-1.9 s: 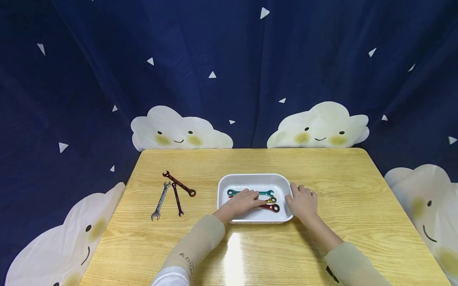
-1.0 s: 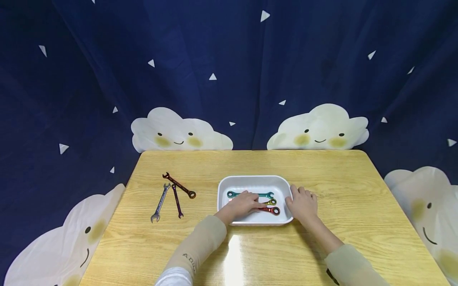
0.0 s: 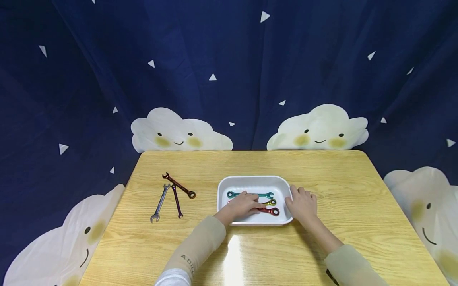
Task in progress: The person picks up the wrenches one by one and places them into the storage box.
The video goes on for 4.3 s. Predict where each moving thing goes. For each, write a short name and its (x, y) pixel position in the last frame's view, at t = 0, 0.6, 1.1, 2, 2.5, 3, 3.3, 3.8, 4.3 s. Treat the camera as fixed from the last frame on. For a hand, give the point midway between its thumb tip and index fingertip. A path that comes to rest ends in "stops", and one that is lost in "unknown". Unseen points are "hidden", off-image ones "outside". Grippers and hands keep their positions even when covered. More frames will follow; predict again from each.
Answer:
left hand: (265, 210) (264, 209) (259, 200) (232, 183) (213, 181) (197, 182) (188, 183) (176, 185) (170, 189)

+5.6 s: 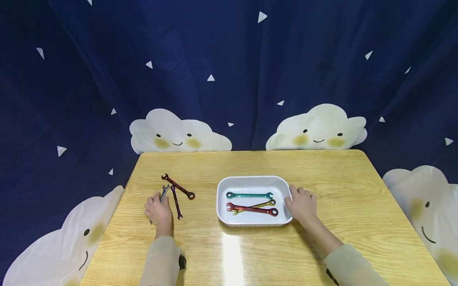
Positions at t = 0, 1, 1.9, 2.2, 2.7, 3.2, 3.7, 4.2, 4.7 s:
silver open-end wrench: (160, 204) (160, 204) (160, 203) (160, 203) (159, 202) (164, 199) (171, 194) (178, 191) (184, 187)
left hand: (166, 194) (166, 194) (166, 194) (166, 193) (166, 193) (170, 189) (178, 184) (185, 180) (192, 177)

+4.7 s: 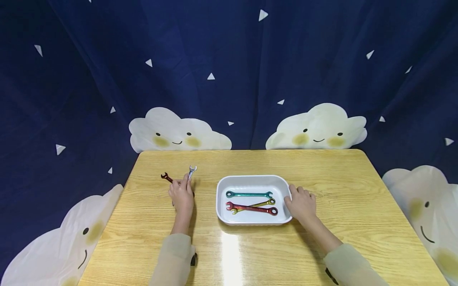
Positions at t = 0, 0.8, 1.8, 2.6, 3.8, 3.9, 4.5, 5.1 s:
silver open-end wrench: (184, 186) (200, 184) (218, 185) (232, 189) (242, 193) (244, 194) (247, 198) (248, 199)
left hand: (192, 177) (209, 175) (230, 179) (244, 187) (256, 195) (257, 195) (261, 196) (261, 199)

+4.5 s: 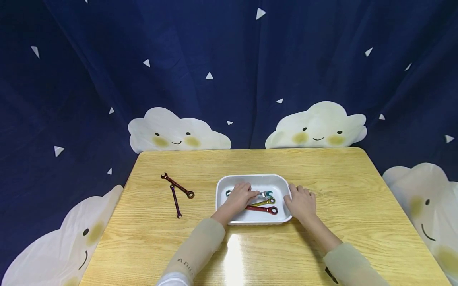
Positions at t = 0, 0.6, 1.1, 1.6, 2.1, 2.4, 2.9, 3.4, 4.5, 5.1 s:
left hand: (261, 195) (261, 198) (261, 199) (261, 200) (261, 200) (261, 200) (260, 195) (254, 186) (220, 172) (199, 175)

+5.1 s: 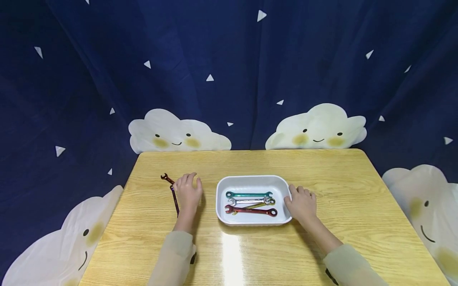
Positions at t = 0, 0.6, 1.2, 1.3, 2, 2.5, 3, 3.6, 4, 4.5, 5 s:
left hand: (199, 176) (184, 181) (176, 187) (175, 188) (176, 191) stops

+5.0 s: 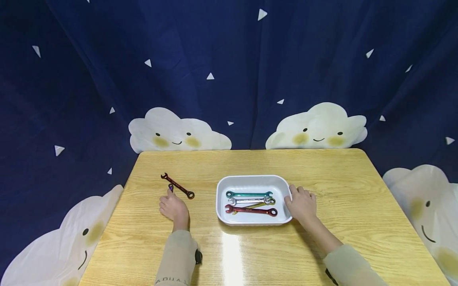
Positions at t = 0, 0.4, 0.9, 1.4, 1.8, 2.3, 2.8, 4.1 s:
small purple wrench: (174, 200) (175, 199) (177, 196) (182, 189) (189, 185) (198, 182) (207, 179) (234, 185)
left hand: (173, 191) (174, 190) (178, 186) (185, 180) (192, 177) (203, 173) (214, 170) (243, 179)

